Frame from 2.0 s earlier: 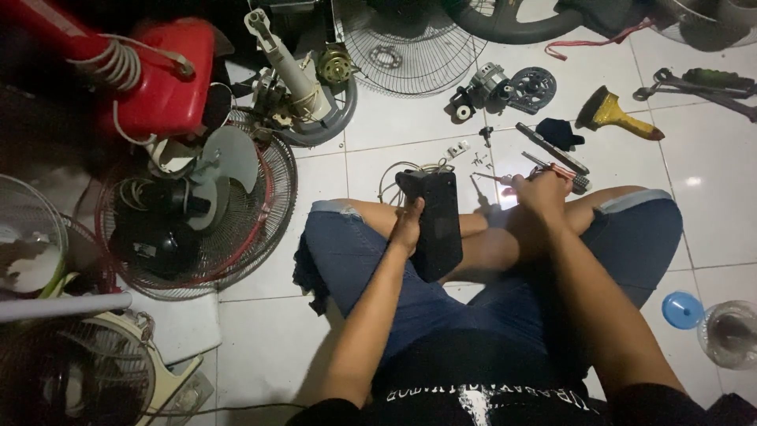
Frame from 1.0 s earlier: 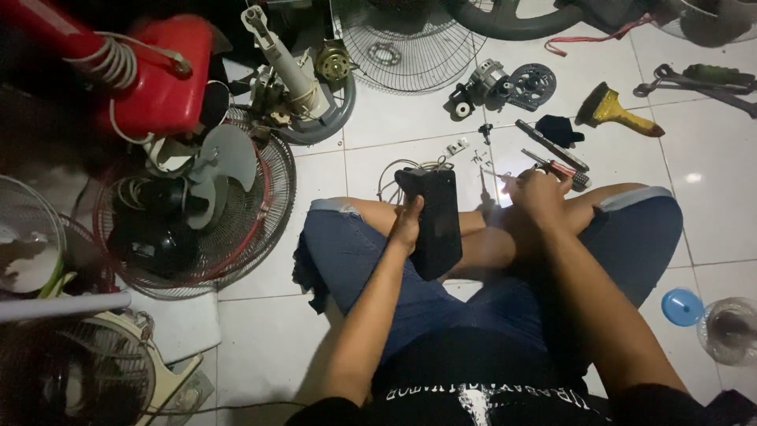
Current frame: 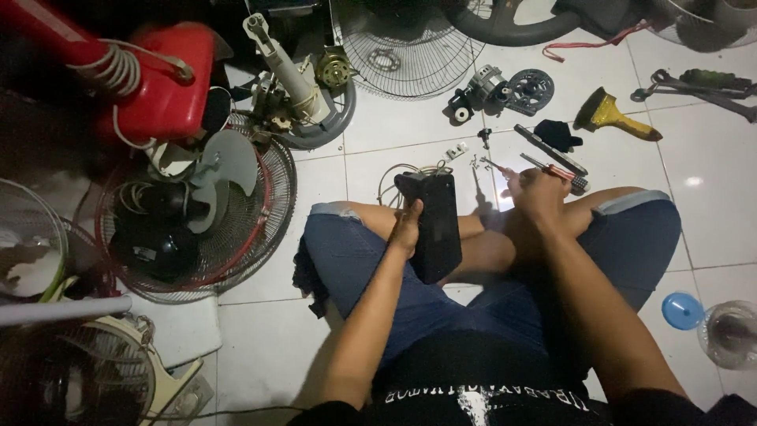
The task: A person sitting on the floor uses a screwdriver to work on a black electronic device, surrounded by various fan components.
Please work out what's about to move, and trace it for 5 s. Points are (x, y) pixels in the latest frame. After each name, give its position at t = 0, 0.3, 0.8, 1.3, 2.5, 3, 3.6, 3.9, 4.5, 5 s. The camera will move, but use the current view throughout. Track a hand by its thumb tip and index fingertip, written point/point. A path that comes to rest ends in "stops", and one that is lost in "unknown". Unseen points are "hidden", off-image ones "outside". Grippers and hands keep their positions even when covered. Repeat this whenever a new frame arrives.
long screwdriver with orange handle: (510, 175) (512, 169) (506, 213) (498, 214) (497, 212) stops
right hand: (513, 178)/(520, 176) (516, 175)/(524, 174) (518, 227)/(521, 216) (509, 228)/(511, 212) (525, 211)/(522, 250) (512, 226)/(512, 208) (524, 219)/(509, 209) (511, 220)/(501, 202) (509, 219)/(504, 202) (516, 225)/(518, 183)

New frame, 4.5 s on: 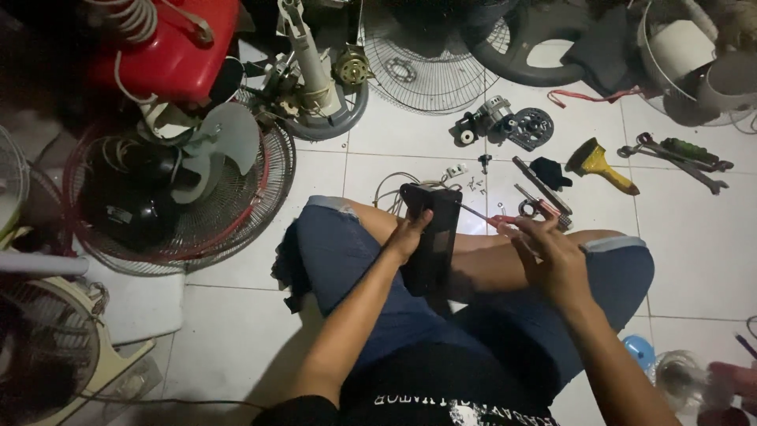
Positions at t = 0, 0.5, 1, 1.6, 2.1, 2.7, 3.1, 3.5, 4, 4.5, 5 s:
right hand: (511, 236)/(511, 219) (517, 243)/(524, 204) (536, 232)/(546, 214) (538, 244)/(550, 233) (552, 219)/(551, 209) (568, 211)/(538, 204) (543, 225)/(537, 218) (550, 222)/(545, 214) (539, 239)/(539, 224) (524, 242)/(542, 220) (533, 250)/(534, 239)

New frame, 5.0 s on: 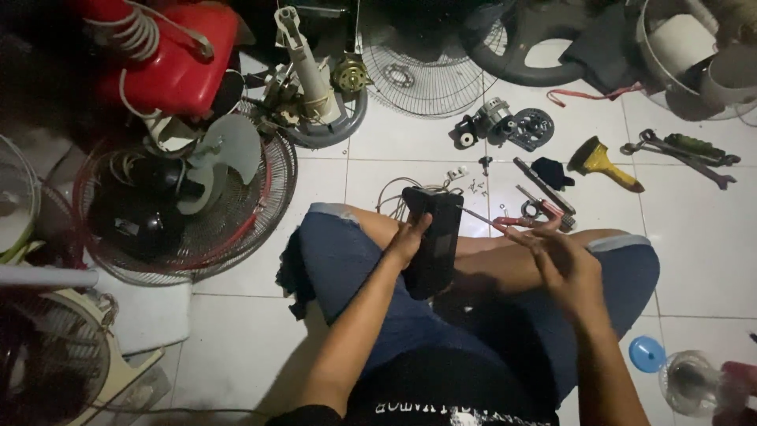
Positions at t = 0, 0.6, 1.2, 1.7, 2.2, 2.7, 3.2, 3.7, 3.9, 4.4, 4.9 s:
long screwdriver with orange handle: (504, 230) (507, 232) (508, 236) (506, 235) (506, 236) (507, 236) (508, 236) (507, 234) (507, 233) (507, 234) (491, 250)
right hand: (533, 251)/(534, 239) (542, 240)/(530, 233) (534, 249)/(536, 239) (528, 254)/(535, 243) (533, 254)/(536, 245) (535, 252)/(539, 245) (527, 255)/(535, 246) (530, 253)/(536, 247) (527, 252)/(536, 247) (530, 256)/(538, 251) (498, 281)/(502, 274)

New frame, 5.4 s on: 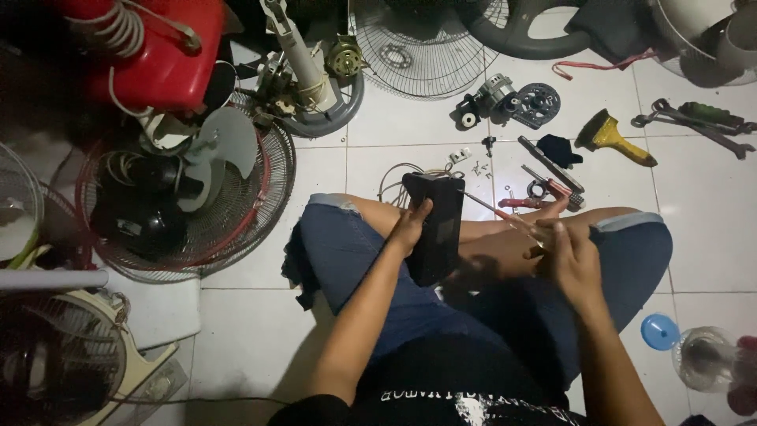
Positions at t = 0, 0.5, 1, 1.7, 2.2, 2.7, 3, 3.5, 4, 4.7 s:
long screwdriver with orange handle: (507, 218) (510, 213) (507, 219) (518, 207) (506, 184) stops
right hand: (548, 220)/(530, 233) (546, 222)/(564, 198) (532, 232)/(532, 224) (566, 231)/(561, 224) (514, 187)/(519, 182) (498, 192)/(505, 187) (502, 194)/(507, 188) (504, 198)/(509, 187) (506, 200)/(508, 186) (502, 193)/(506, 184)

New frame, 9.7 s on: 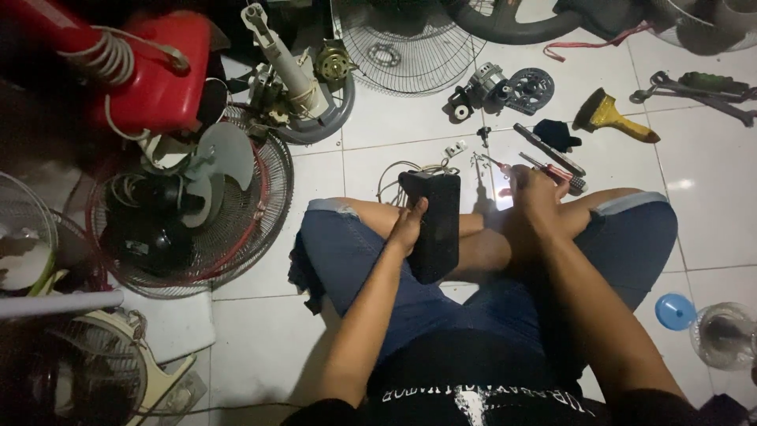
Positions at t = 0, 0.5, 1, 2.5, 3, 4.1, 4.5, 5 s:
black electronic device: (435, 227) (435, 227) (434, 227) (435, 227) (435, 228) (428, 220) (430, 221) (419, 214)
long screwdriver with orange handle: (507, 170) (507, 192) (505, 179) (506, 172) (507, 170) (519, 173) (476, 240) (496, 288)
left hand: (427, 193)/(430, 199) (427, 192)/(430, 195) (431, 187)/(423, 195) (429, 192)/(429, 193) (429, 193)/(428, 200) (394, 186)/(411, 189) (384, 188)/(389, 196) (372, 193)/(397, 183)
right hand: (514, 180)/(511, 177) (518, 188)/(520, 187) (509, 187)/(510, 188) (517, 181)/(513, 183) (514, 179)/(511, 177) (562, 175)/(524, 166) (486, 258)/(478, 248) (519, 307)/(508, 293)

